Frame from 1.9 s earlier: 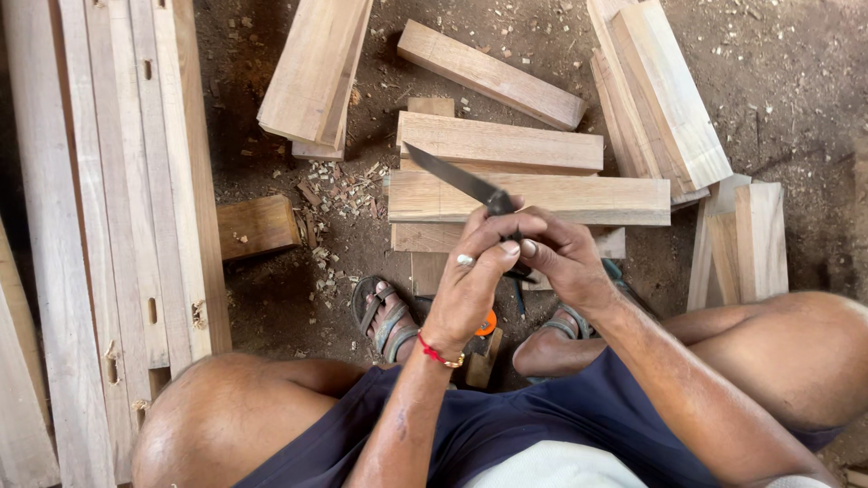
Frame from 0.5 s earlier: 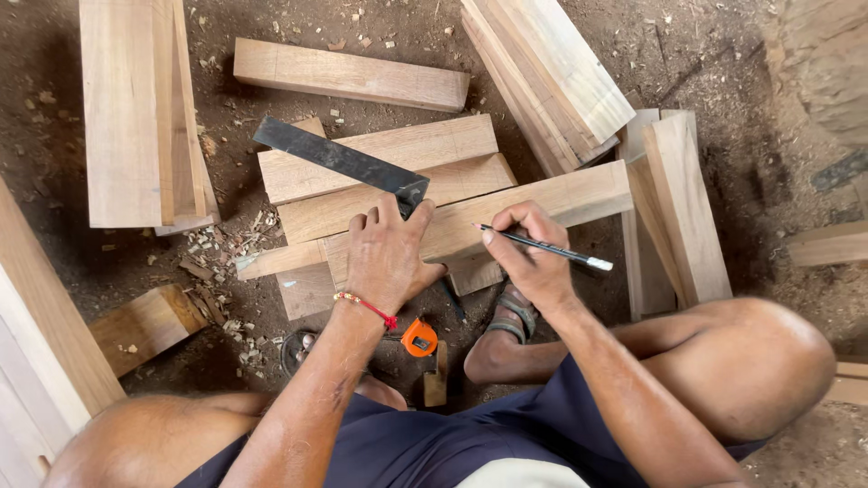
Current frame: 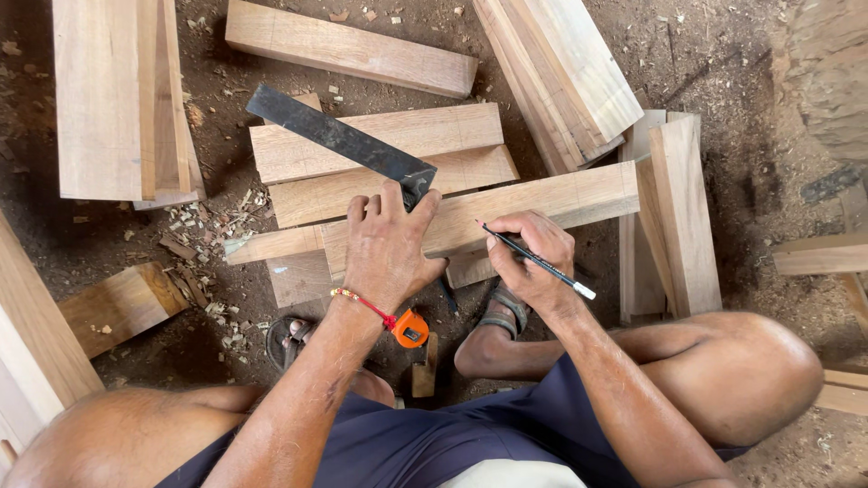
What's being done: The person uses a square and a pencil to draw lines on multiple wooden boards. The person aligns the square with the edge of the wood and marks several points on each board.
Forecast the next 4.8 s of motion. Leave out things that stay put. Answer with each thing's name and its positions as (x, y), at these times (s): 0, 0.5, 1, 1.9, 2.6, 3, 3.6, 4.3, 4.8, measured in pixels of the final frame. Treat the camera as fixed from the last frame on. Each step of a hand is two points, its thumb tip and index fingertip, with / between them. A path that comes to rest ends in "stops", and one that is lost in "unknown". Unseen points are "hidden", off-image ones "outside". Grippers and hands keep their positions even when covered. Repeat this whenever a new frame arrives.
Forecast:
black pencil with white end: (536, 259) (537, 255) (536, 253) (527, 250) (562, 240) (541, 254) (552, 232) (534, 224) (532, 221)
right hand: (490, 236)/(496, 228) (491, 231)/(493, 226) (490, 231)/(494, 224) (484, 232)/(486, 223) (510, 217)/(512, 213) (491, 224)/(493, 220) (522, 209)/(518, 191) (500, 254)/(522, 179) (499, 254)/(521, 182)

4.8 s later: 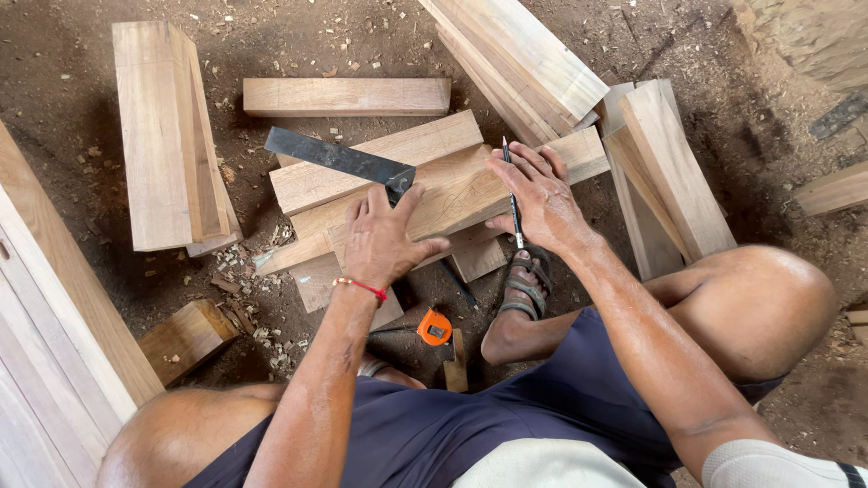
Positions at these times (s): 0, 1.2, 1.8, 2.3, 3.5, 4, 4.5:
black metal try square: (357, 163) (324, 156) (322, 155) (316, 144) hidden hidden hidden
black pencil with white end: (513, 194) (591, 26) (571, 105) hidden (667, 293) (678, 360) (695, 221)
pale wooden board with grey streak: (469, 198) (613, 34) (551, 43) (525, 12) stops
tan wooden board with dark grain: (675, 176) (675, 176) (675, 176) (675, 176) (675, 176) (675, 176) (662, 161)
left hand: (445, 245)/(418, 189) (400, 223)/(392, 192) (391, 222)/(391, 189) (390, 220)/(381, 187) (427, 222)/(427, 203) (422, 197)/(417, 183) (241, 195)/(244, 184)
right hand: (492, 231)/(491, 161) (572, 17)/(596, 9) (569, 99)/(571, 84) (796, 97)/(804, 100) (614, 302)/(641, 288) (656, 346)/(679, 341) (676, 232)/(698, 206)

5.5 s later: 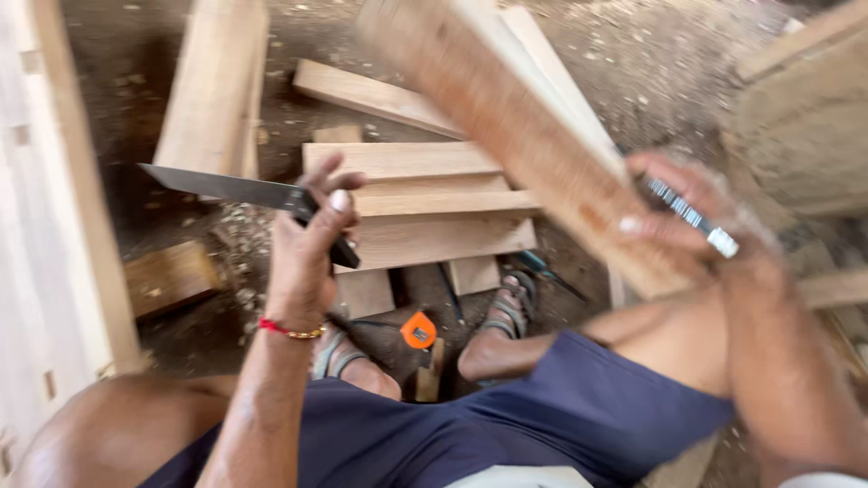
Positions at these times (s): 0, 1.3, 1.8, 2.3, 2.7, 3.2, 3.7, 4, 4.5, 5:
black metal try square: (251, 192) (329, 212) (327, 216) (309, 212) (231, 222) (247, 231) (237, 273) (247, 276) (249, 280) (255, 267)
black pencil with white end: (685, 213) (502, 271) (495, 284) (496, 274) (510, 264) (565, 237) stops
tan wooden board with dark grain: (536, 149) (448, 242) (438, 247) (429, 265) (375, 216) (406, 207) (433, 241) (446, 243) (445, 239) (449, 231)
left hand: (347, 200)/(337, 158) (416, 221)/(393, 195) (415, 221)/(390, 195) (378, 200)/(369, 217) (301, 185)/(298, 193) (296, 203)/(264, 180) (321, 255)/(298, 240) (331, 256)/(320, 241) (327, 257)/(313, 255) (334, 248)/(321, 238)
right hand: (624, 225)/(626, 171) (470, 264)/(440, 287) (474, 272)/(443, 274) (470, 270)/(449, 282) (484, 267)/(482, 270) (539, 234)/(550, 222) (564, 244)/(567, 236) (564, 238)/(564, 233) stops

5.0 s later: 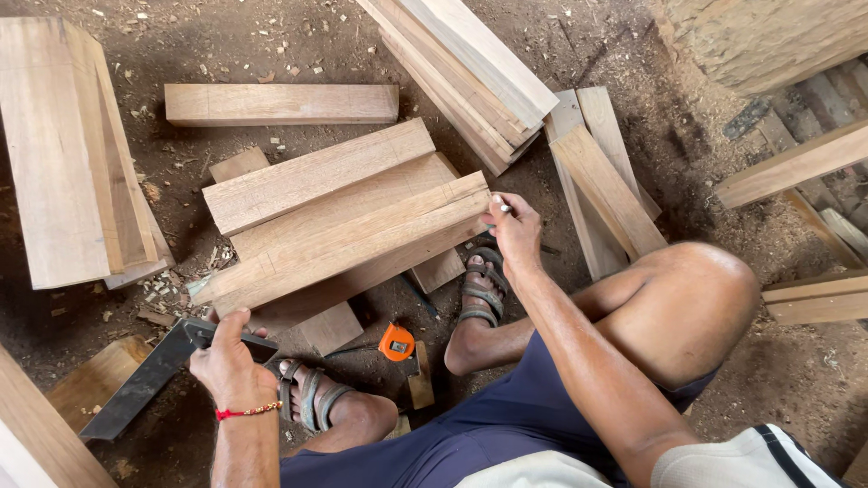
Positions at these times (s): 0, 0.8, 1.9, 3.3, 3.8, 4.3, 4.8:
black metal try square: (152, 373) (159, 361) (412, 212) (414, 196) stops
black pencil with white end: (502, 206) (483, 211) (553, 243) (496, 263) (487, 262) stops
left hand: (241, 311)/(224, 303) (239, 302)/(229, 303) (416, 288)/(427, 246) (419, 289)/(439, 242) stops
right hand: (493, 199)/(487, 198) (472, 204)/(471, 186) (542, 231)/(517, 229) (470, 251)/(469, 236) (464, 249)/(462, 235) stops

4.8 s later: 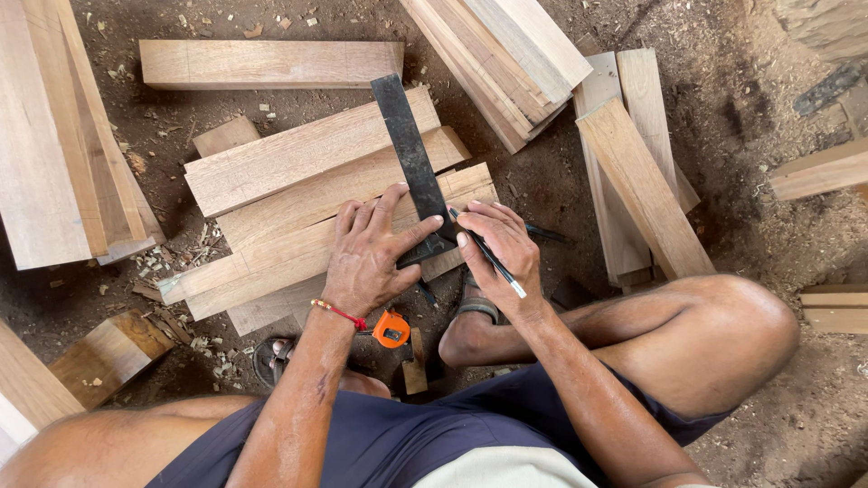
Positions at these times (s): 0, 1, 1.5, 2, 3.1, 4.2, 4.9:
black metal try square: (414, 163) (414, 161) (422, 161) (421, 159) (402, 188) (271, 234) (271, 232)
black pencil with white end: (487, 252) (507, 266) (501, 252) (497, 250) (505, 207) (228, 358) (221, 367)
left hand: (413, 272)/(439, 222) (412, 269)/(439, 220) (418, 269)/(447, 219) (420, 268)/(449, 219) (381, 235)/(375, 200) (216, 338)/(254, 339) (232, 359)/(213, 338)
right hand: (461, 236)/(461, 219) (475, 246)/(473, 240) (475, 234)/(476, 217) (472, 234)/(472, 215) (470, 238)/(461, 240) (344, 314)/(326, 275) (356, 310)/(333, 278)

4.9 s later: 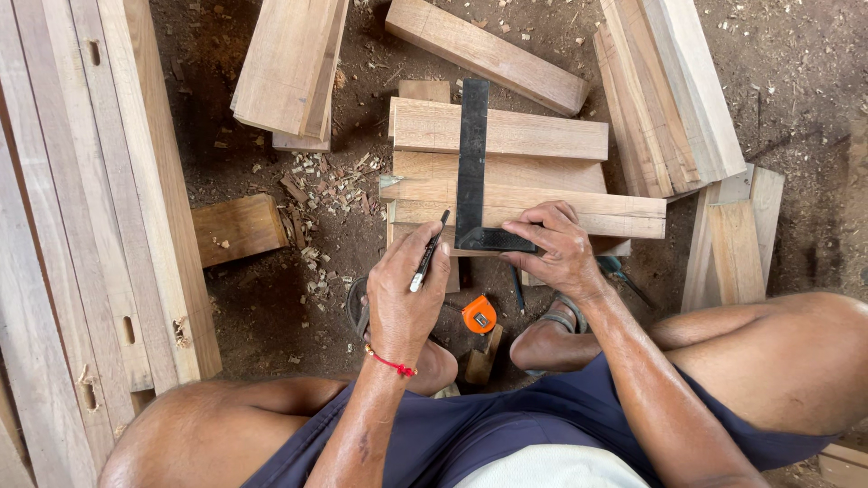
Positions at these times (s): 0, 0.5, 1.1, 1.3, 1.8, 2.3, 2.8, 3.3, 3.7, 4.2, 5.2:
black metal try square: (471, 169) (469, 168) (468, 164) (468, 164) (466, 165) (465, 165) (463, 165) (462, 163) (461, 163) (460, 162) (419, 163)
black pencil with white end: (429, 251) (436, 251) (438, 245) (435, 248) (431, 250) (426, 251) (421, 243) (425, 242) (426, 241) (420, 237) (364, 243)
left hand: (445, 247)/(436, 223) (449, 247)/(441, 221) (448, 244)/(445, 218) (446, 243)/(444, 220) (442, 242)/(444, 225) (436, 241)/(436, 224) (431, 236)/(430, 216) (436, 233)/(433, 216) (438, 233)/(435, 217) (431, 229)/(431, 214) (372, 235)/(373, 216)
right hand: (503, 264)/(505, 228) (501, 263)/(502, 228) (503, 260)/(503, 224) (504, 259)/(503, 223) (502, 259)/(502, 223) (499, 257)/(500, 221) (499, 258)/(499, 224) (497, 258)/(497, 222) (497, 256)/(497, 222) (497, 256)/(497, 222) (457, 255)/(455, 220)

